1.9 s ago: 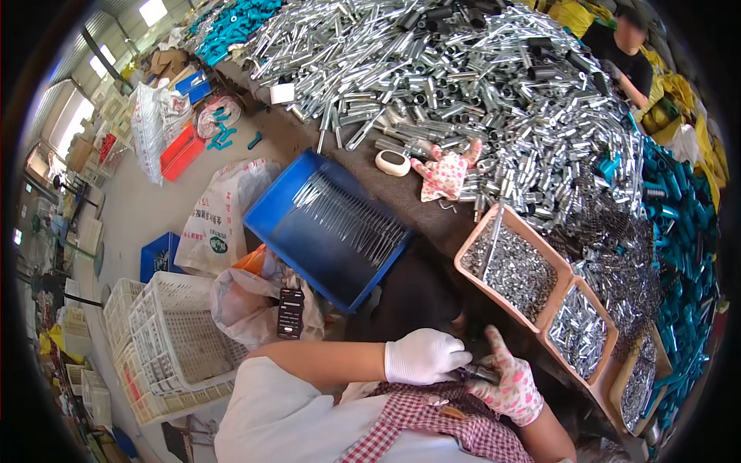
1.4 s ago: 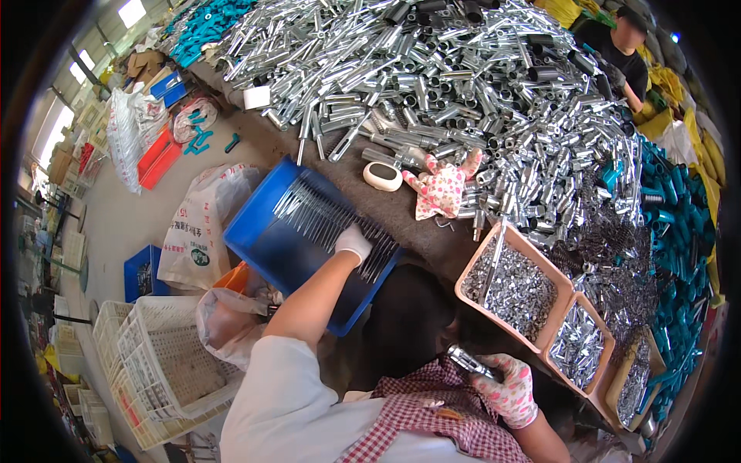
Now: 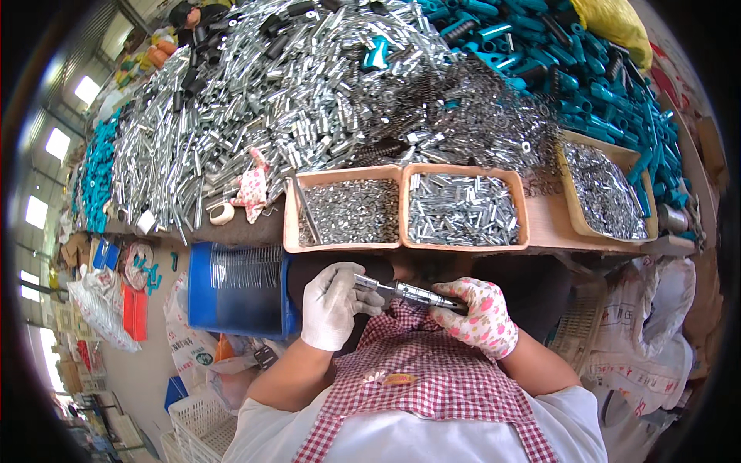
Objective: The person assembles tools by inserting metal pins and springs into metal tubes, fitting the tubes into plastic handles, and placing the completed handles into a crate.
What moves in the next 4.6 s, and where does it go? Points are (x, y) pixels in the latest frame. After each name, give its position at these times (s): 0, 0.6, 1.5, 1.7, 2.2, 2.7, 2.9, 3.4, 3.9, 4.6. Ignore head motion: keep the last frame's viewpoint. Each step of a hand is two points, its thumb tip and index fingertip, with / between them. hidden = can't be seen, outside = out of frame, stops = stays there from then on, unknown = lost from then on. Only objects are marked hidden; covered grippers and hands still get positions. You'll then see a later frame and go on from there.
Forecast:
shiny metal tube: (426, 297) (448, 297) (478, 276) (512, 267) (561, 264) hidden hidden hidden hidden hidden
thin metal pin: (375, 286) (406, 285) hidden hidden hidden hidden hidden hidden hidden hidden
teal plastic handle: hidden hidden hidden hidden hidden (574, 89) (535, 39) (426, 141) (394, 221) (415, 303)
left hand: (346, 268)/(358, 268) (381, 267)/(395, 269) (446, 250)/(456, 250) (509, 211)/(513, 192) (588, 133)/(571, 103) (561, 90)/(558, 89) (557, 70)/(551, 59) (443, 137)/(425, 112) (415, 219)/(389, 207) (388, 284)/(397, 297)
right hand: (436, 316)/(437, 290) (458, 317)/(458, 288) (479, 300)/(487, 269) (508, 285)/(519, 261) (552, 278)/(563, 258) (570, 252)/(572, 233) (569, 242)/(572, 222) (534, 248)/(529, 228) (473, 254)/(473, 233) (433, 327)/(433, 292)

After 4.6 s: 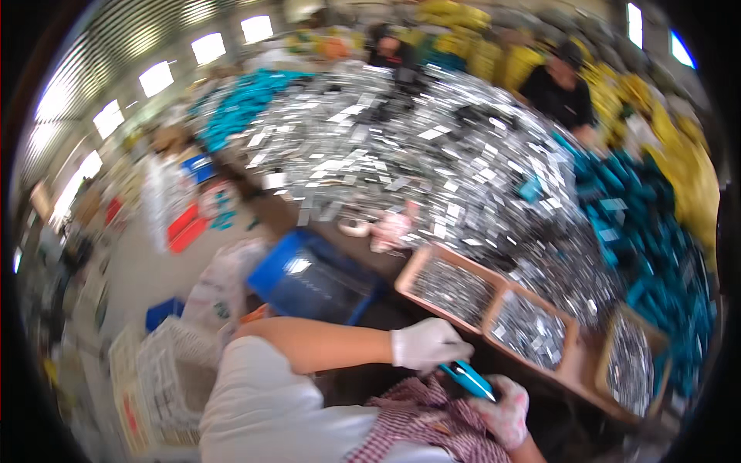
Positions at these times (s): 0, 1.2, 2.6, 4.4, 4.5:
teal plastic handle: (469, 380) (531, 377) (507, 397) (495, 364) (494, 362)
left hand: (465, 355)/(461, 369) (531, 330)/(533, 324) (487, 390)/(492, 380) (482, 357)/(483, 348) (481, 358)/(481, 349)
right hand: (468, 404)/(482, 380) (528, 395)/(541, 377) (492, 405)/(513, 377) (496, 377)/(504, 349) (493, 379)/(502, 348)

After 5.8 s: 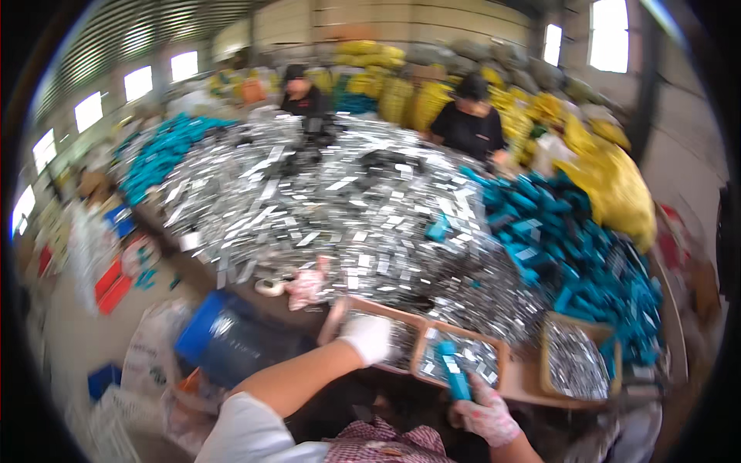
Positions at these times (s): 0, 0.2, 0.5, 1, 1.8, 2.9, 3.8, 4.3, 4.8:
teal plastic handle: (454, 373) (489, 350) (483, 321) (468, 343) (452, 349) (451, 353) (450, 350) (451, 350) (461, 353)
left hand: (401, 358)/(388, 345) (410, 353)/(407, 347) (408, 344)/(410, 342) (412, 341)/(403, 348) (404, 338)/(400, 341) (407, 339)/(400, 343) (406, 340)/(399, 343) (407, 340)/(400, 342) (417, 358)/(417, 355)
right hand: (460, 405)/(457, 372) (491, 373)/(484, 364) (486, 355)/(486, 359) (468, 371)/(470, 347) (464, 378)/(455, 348) (460, 380)/(451, 352) (460, 381)/(451, 351) (462, 378)/(452, 349) (475, 382)/(457, 358)

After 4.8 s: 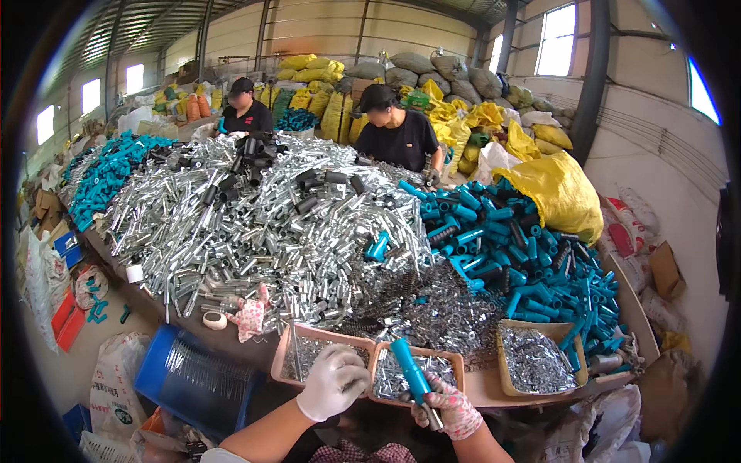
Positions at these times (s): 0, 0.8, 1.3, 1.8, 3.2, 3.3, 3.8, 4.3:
shiny metal tube: (433, 418) (413, 457) hidden hidden hidden hidden (423, 380) (425, 378)
teal plastic handle: (411, 370) (386, 434) (373, 439) (368, 439) (403, 338) stops
left hand: (366, 381)/(366, 378) (369, 432)/(370, 426) (366, 447)/(371, 421) (353, 447)/(353, 431) (230, 210)/(220, 176) (231, 211)/(224, 176) (218, 215)/(209, 192) (218, 213)/(209, 195)
right hand: (431, 398)/(409, 374) (400, 440)/(372, 421) (388, 457)/(369, 430) (391, 462)/(377, 425) (421, 348)/(405, 354) (422, 347)/(404, 350) (423, 352)/(404, 348) (424, 352)/(410, 347)

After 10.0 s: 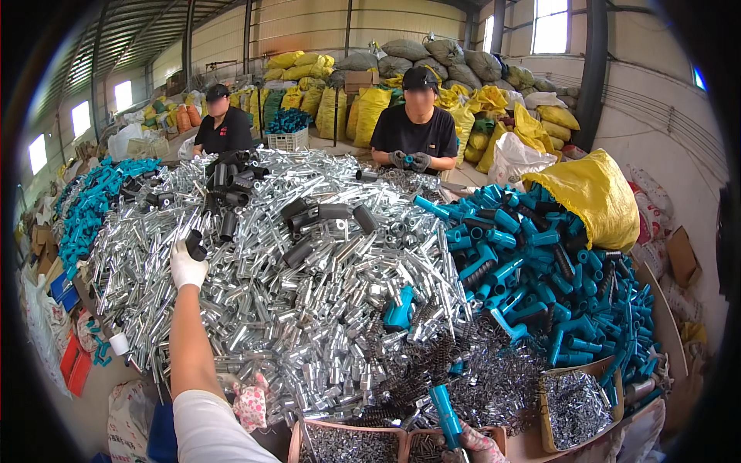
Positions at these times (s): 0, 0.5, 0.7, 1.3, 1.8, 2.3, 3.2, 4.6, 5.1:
shiny metal tube: (461, 456) (464, 458) (462, 459) (463, 459) (462, 457) (461, 457) (459, 458) outside outside
teal plastic handle: (446, 416) (448, 415) (445, 415) (446, 416) (446, 415) (446, 416) (444, 413) outside outside
black plastic sleeve: (195, 244) (196, 245) (196, 246) (195, 244) (198, 243) (196, 244) (285, 292) (383, 442) outside
left hand: (199, 257)/(187, 242) (199, 256)/(188, 244) (199, 257)/(189, 245) (199, 257)/(188, 243) (199, 257)/(188, 243) (198, 257)/(187, 243) (287, 316)/(267, 286) (355, 433)/(383, 425) outside/(373, 459)
right hand: (466, 436)/(449, 421) (468, 435)/(449, 426) (467, 437)/(449, 423) (466, 436)/(449, 422) (466, 436)/(448, 422) (465, 435)/(448, 421) (468, 433)/(441, 413) outside outside

